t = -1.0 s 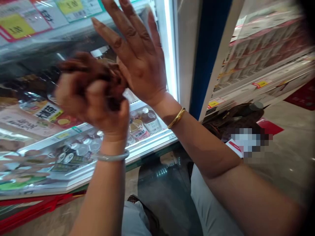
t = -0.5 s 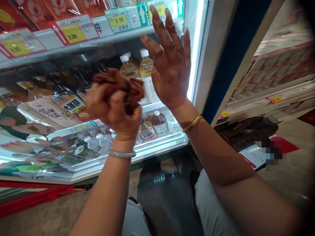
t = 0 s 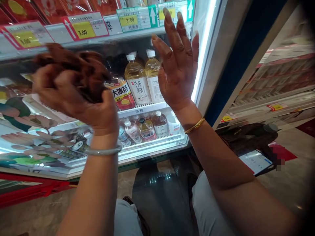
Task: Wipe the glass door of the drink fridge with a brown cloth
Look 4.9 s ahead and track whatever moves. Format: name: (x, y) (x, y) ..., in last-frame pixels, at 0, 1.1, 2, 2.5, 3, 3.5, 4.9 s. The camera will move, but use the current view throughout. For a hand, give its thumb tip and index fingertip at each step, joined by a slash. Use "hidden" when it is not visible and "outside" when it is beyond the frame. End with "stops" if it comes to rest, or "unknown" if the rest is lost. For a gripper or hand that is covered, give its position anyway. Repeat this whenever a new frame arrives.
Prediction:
brown cloth: (76, 71) (51, 72) (51, 90) (96, 108) (71, 109) (79, 116) (34, 120)
left hand: (119, 92)/(98, 77) (92, 93)/(65, 80) (72, 110)/(48, 98) (107, 120)/(96, 110) (84, 122)/(68, 113) (92, 124)/(76, 118) (69, 125)/(39, 122)
right hand: (169, 62)/(149, 38) (118, 81)/(100, 61) (103, 88)/(84, 64) (98, 90)/(76, 68) (88, 108)/(63, 96) (84, 109)/(59, 100) (90, 117)/(72, 114)

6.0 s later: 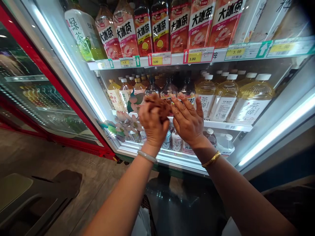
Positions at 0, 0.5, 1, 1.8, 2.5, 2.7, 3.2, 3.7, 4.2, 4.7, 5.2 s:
brown cloth: (158, 107) (150, 99) (173, 96) (128, 92) (117, 66) (111, 87) (115, 87) (115, 78) (120, 30) outside outside
left hand: (167, 118)/(161, 110) (157, 110)/(150, 99) (174, 107)/(159, 79) (126, 94)/(112, 74) (110, 94)/(105, 78) (107, 96)/(102, 81) (107, 94)/(98, 77) (97, 73)/(83, 55) (98, 10)/outside outside outside
right hand: (176, 116)/(168, 102) (171, 119)/(166, 104) (172, 114)/(169, 94) (132, 97)/(128, 94) (116, 72)/(114, 71) (109, 93)/(106, 91) (113, 95)/(112, 93) (113, 82)/(114, 82) (117, 32)/(117, 35) outside outside

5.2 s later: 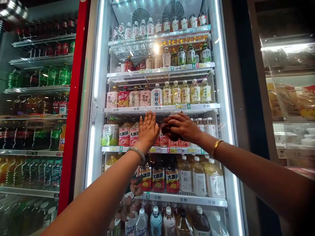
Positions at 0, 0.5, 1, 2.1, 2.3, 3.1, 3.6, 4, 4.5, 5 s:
brown cloth: (171, 128) (188, 124) (193, 116) (190, 107) (185, 115) (194, 106) (196, 106) (196, 114) (195, 116) (190, 118)
left hand: (157, 124)/(155, 112) (171, 119)/(169, 107) (177, 117)/(174, 104) stops
right hand: (171, 128)/(169, 128) (185, 124)/(183, 123) (191, 112)/(189, 113) (192, 104)/(187, 104) (184, 122)/(183, 114) (188, 110)/(187, 106) (188, 109)/(187, 107) (191, 118)/(189, 116) (189, 119)/(187, 116) (185, 121)/(183, 118)

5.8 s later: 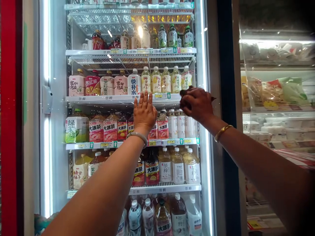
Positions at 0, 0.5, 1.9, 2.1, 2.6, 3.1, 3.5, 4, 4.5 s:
brown cloth: (191, 100) (176, 113) (175, 104) (170, 121) (168, 117) (165, 114) (174, 114) (164, 126) (153, 133)
left hand: (153, 108)/(151, 93) (154, 112)/(151, 97) (155, 119)/(152, 103) (155, 119)/(152, 104) (155, 120)/(152, 105) (154, 122)/(152, 107) (152, 127)/(151, 112) (145, 132)/(147, 116) (130, 129)/(130, 115)
right hand: (181, 105)/(181, 100) (171, 119)/(169, 115) (164, 111)/(166, 104) (163, 128)/(160, 122) (160, 123)/(159, 117) (157, 118)/(157, 111) (163, 119)/(163, 114) (158, 132)/(155, 127) (146, 139)/(143, 136)

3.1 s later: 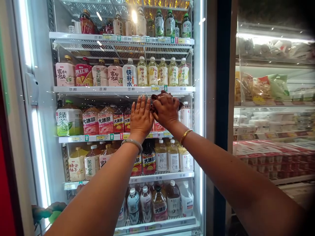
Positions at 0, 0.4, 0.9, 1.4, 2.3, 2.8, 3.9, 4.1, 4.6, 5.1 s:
brown cloth: (162, 106) (171, 106) (161, 118) (151, 124) (130, 125) (122, 126) (115, 134) (116, 122) (104, 114) (92, 109)
left hand: (151, 114)/(149, 99) (149, 119)/(149, 104) (143, 124)/(145, 108) (127, 121)/(127, 107) (115, 123)/(116, 108) (107, 123)/(103, 108) (100, 130)/(100, 115) (97, 129)/(91, 114) (88, 132)/(90, 117) (72, 130)/(68, 115)
right hand: (155, 110)/(154, 103) (161, 112)/(160, 106) (155, 124)/(153, 119) (144, 131)/(141, 127) (122, 132)/(121, 128) (115, 134)/(115, 131) (107, 141)/(105, 139) (105, 130)/(105, 128) (92, 121)/(91, 118) (79, 119)/(79, 116)

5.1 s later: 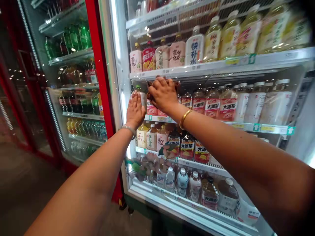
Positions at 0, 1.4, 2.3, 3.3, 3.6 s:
brown cloth: (160, 92) (173, 121) (206, 134) (222, 141) (228, 147)
left hand: (143, 110)/(140, 97) (155, 126)/(149, 115) (203, 145)/(200, 129) (233, 165)/(220, 140) (223, 158)/(228, 146)
right hand: (152, 101)/(150, 98) (170, 125)/(162, 119) (201, 143)/(198, 131) (227, 162)/(231, 143) (256, 161)/(242, 144)

